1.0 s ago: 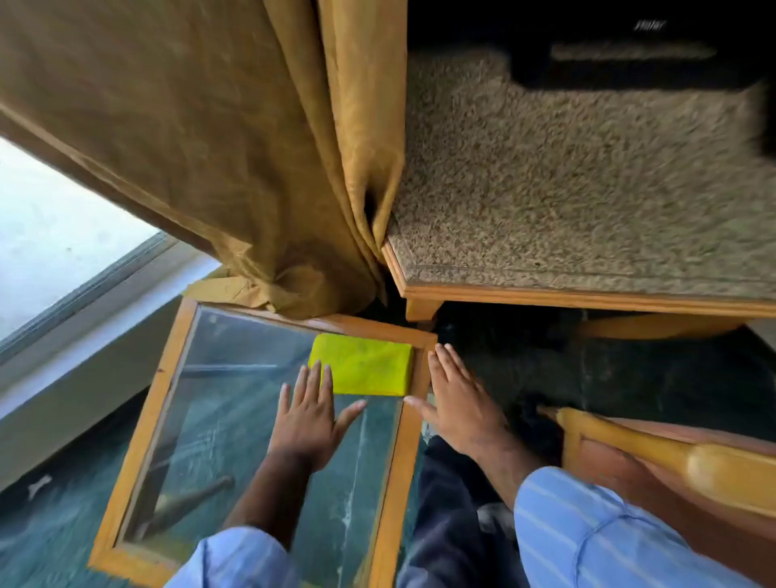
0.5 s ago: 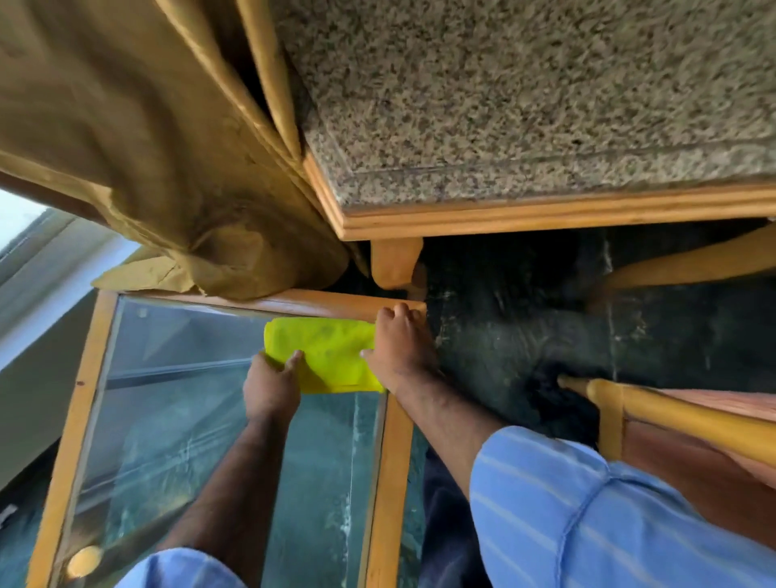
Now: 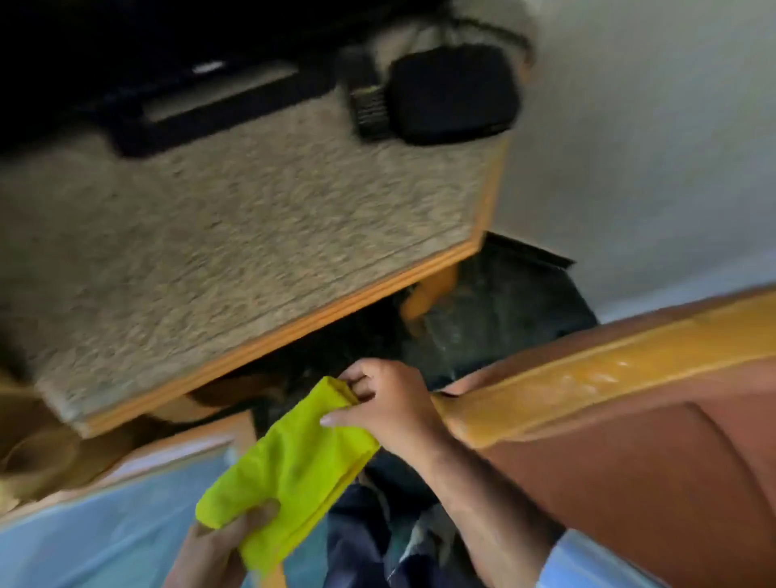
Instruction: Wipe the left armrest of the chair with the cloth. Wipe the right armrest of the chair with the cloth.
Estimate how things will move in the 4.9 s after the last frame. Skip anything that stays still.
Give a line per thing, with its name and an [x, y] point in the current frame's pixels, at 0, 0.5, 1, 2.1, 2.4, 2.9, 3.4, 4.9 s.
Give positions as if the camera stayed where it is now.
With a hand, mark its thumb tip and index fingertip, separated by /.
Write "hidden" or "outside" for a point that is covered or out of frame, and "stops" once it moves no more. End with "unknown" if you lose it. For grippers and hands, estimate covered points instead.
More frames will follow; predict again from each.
folded yellow cloth: [291, 470] [609, 372] [606, 383] [633, 360] [539, 399] [544, 405] outside outside
left hand: [277, 518]/[281, 489] [564, 382]/[548, 373] [636, 430]/[656, 369] [670, 390]/[702, 332] [570, 444]/[593, 387] [624, 376]/[599, 352] outside outside
right hand: [320, 427]/[337, 390] [675, 344]/[682, 322] [750, 336]/outside [746, 333]/[771, 288] [748, 333]/outside [517, 423]/[509, 433] outside outside

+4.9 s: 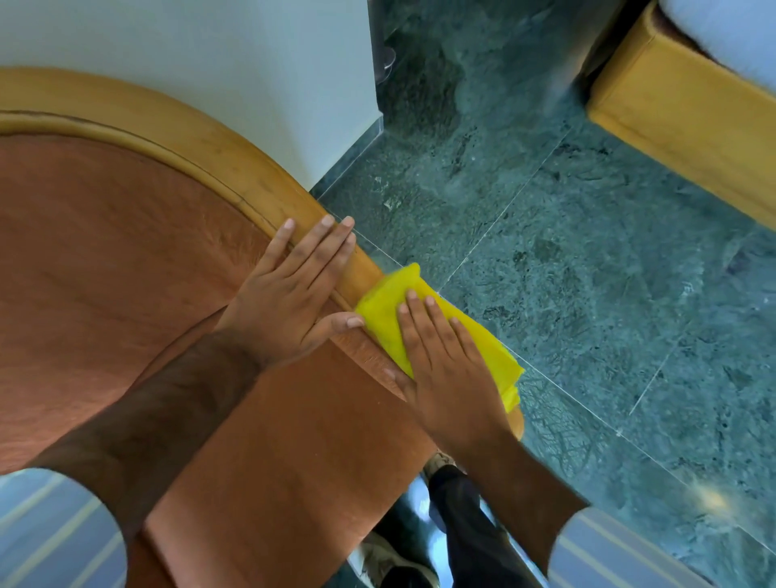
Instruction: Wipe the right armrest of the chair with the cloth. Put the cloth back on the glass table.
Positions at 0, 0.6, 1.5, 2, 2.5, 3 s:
folded yellow cloth: [443, 343] [422, 324] [441, 356] [123, 543] outside outside
left hand: [361, 310]/[348, 232] [364, 305]/[347, 230] [396, 328]/[381, 329] outside outside outside
right hand: [401, 372]/[421, 315] [369, 335]/[390, 280] [453, 370]/[481, 366] [136, 545]/[160, 460] outside outside

